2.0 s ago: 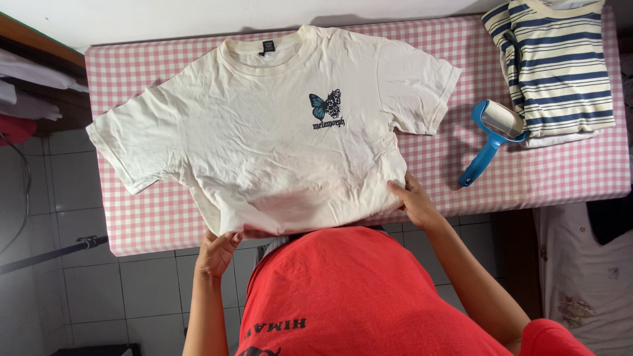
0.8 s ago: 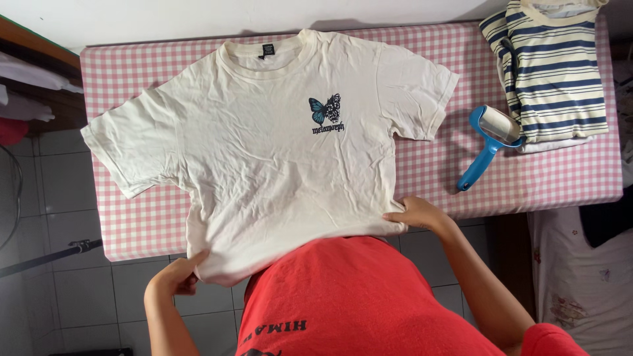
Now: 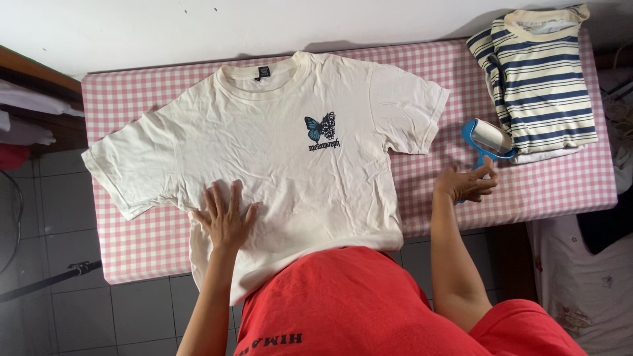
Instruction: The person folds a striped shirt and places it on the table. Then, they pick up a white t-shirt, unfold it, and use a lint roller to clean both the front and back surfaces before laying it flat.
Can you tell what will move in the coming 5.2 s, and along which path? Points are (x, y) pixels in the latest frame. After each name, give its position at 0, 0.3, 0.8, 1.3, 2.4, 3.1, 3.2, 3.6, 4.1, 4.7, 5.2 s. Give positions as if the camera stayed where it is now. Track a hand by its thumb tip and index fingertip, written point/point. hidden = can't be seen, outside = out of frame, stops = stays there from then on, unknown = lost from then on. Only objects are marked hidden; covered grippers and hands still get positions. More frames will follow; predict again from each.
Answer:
white t-shirt with butterfly print: (287, 168) (287, 168) (287, 168) (286, 161) (276, 161) (278, 162) (277, 161) (279, 165) (282, 163) stops
blue lint roller: (487, 148) (490, 153) (289, 134) (220, 142) (114, 165) (130, 167) (100, 176) (144, 173) (73, 164) (142, 157) (153, 148)
left hand: (256, 207)/(234, 182) (253, 205)/(217, 184) (187, 197)/(167, 189) (153, 204)/(142, 215) (135, 214)/(139, 214) (127, 220)/(140, 212) (120, 224)/(139, 213) (144, 211)/(133, 211) (146, 218)/(138, 213) (143, 215)/(131, 211) (146, 217)/(116, 207)
right hand: (457, 167)/(490, 161) (466, 180)/(494, 169) (317, 151)/(314, 126) (252, 152)/(235, 129) (166, 171)/(138, 159) (181, 169)/(155, 161) (158, 179)/(129, 171) (189, 178)/(165, 166) (131, 177)/(105, 159) (186, 169)/(170, 150) (200, 163)/(181, 145)

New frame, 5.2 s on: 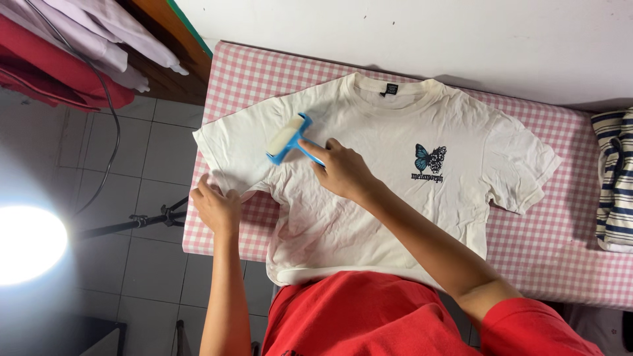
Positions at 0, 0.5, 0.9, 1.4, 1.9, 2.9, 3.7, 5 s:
blue lint roller: (295, 141) (290, 118) (319, 141) (318, 108) (365, 153) (397, 137) (466, 143) (474, 112)
left hand: (228, 194)/(204, 177) (278, 171)/(265, 149) (279, 170)/(264, 149) (279, 170)/(267, 148) (280, 172)/(270, 150) (327, 177)/(307, 152) (347, 177)/(334, 151) (387, 176)/(375, 149)
right hand: (313, 165)/(301, 141) (303, 149)/(297, 124) (332, 165)/(324, 142) (324, 134)/(324, 110) (374, 173)/(367, 151) (414, 160)/(408, 140) (492, 167)/(483, 151) (485, 143)/(487, 120)

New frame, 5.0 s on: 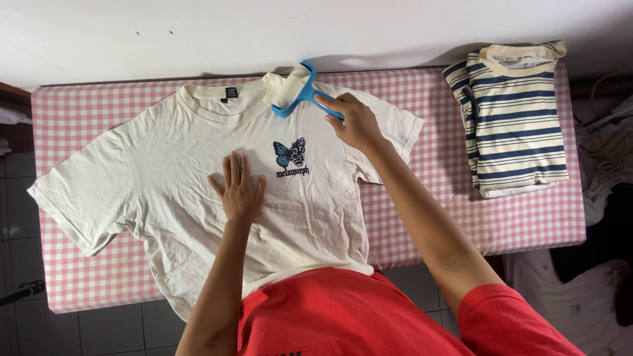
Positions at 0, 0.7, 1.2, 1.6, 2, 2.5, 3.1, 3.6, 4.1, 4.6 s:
blue lint roller: (304, 93) (362, 114) (378, 117) (381, 112) (395, 119) (401, 115) (431, 157) (385, 115) (404, 164) (352, 107)
left hand: (262, 177)/(241, 154) (262, 174)/(242, 151) (262, 173)/(243, 151) (265, 171)/(250, 152) (271, 172)/(252, 151) (272, 170)/(252, 149) (273, 169)/(253, 148) (272, 169)/(252, 148) (272, 169)/(253, 149) (229, 188)/(213, 173)
right hand: (328, 119)/(318, 97) (386, 136)/(376, 116) (403, 137)/(392, 118) (402, 138)/(395, 117) (417, 140)/(406, 121) (416, 142)/(413, 120) (450, 179)/(443, 159) (385, 148)/(389, 120) (424, 190)/(414, 167) (344, 148)/(352, 117)

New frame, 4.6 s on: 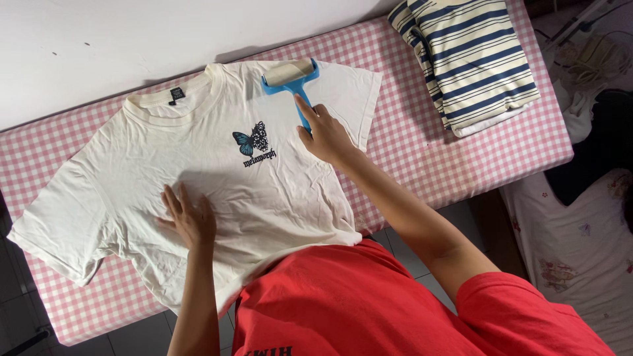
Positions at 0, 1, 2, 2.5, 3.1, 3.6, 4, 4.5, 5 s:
blue lint roller: (295, 85) (288, 103) (256, 126) (242, 130) (247, 161) (229, 114) (215, 137) (189, 170) (184, 194)
left hand: (201, 196)/(181, 184) (149, 245)/(112, 255) (143, 247)/(143, 251) (138, 245)/(145, 249) (138, 243)/(146, 250) (135, 245)/(146, 247) (135, 245)/(146, 247) (146, 250)/(151, 254) (135, 248)/(146, 249)
right hand: (299, 129)/(299, 95) (287, 152)/(289, 112) (259, 169)/(260, 131) (250, 168)/(249, 133) (261, 202)/(258, 162) (236, 155)/(239, 117) (222, 181)/(223, 142) (207, 205)/(198, 172) (201, 228)/(191, 195)

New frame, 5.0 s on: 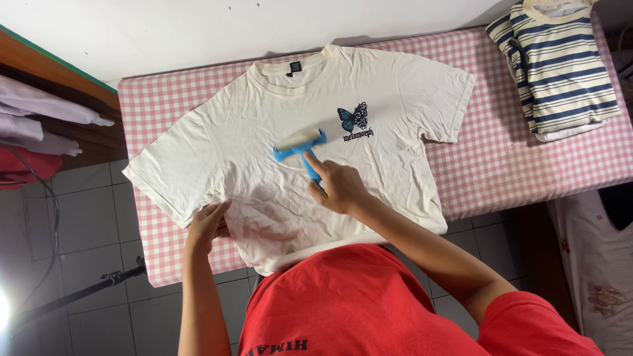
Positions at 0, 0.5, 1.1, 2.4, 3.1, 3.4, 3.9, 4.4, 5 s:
blue lint roller: (304, 150) (266, 125) (282, 155) (252, 171) (278, 196) (250, 200) (334, 178) (293, 185) (407, 152)
left hand: (228, 201)/(231, 207) (227, 208)/(225, 210) (229, 210)/(227, 210) (217, 215)/(241, 221) (251, 255)/(247, 250) (236, 242)/(240, 235) (231, 236)/(237, 234) (251, 224)/(241, 235) (236, 226)/(233, 220)
right hand: (312, 184)/(308, 152) (276, 162)/(270, 129) (296, 181)/(287, 153) (276, 212)/(261, 178) (319, 212)/(290, 193) (285, 214)/(264, 199) (365, 180)/(350, 172) (319, 187)/(304, 179) (444, 151)/(430, 143)

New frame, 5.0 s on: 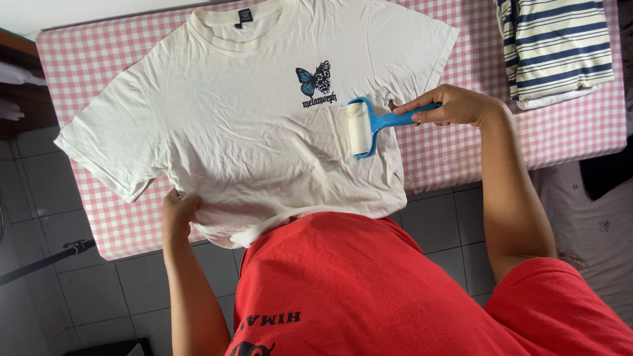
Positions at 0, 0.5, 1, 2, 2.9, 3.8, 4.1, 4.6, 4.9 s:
white t-shirt with butterfly print: (277, 119) (272, 121) (267, 120) (270, 118) (268, 117) (276, 120) (277, 107) (272, 97) (272, 100)
blue lint roller: (374, 124) (300, 133) (393, 122) (431, 113) (477, 93) (482, 91) stops
left hand: (196, 200)/(194, 192) (197, 181)/(189, 192) (191, 174)/(186, 179) (191, 160)/(189, 175) (191, 158)/(190, 170) (191, 162)/(191, 161) (142, 121)/(143, 122) (175, 82)/(158, 74) (184, 114)/(169, 126)
right hand: (413, 124)/(400, 114) (337, 139)/(323, 128) (433, 126)/(422, 115) (473, 123)/(463, 113) (452, 131)/(460, 119) (374, 118)/(380, 121) (405, 55)/(402, 56) (367, 45)/(395, 9) (364, 86)/(387, 64)

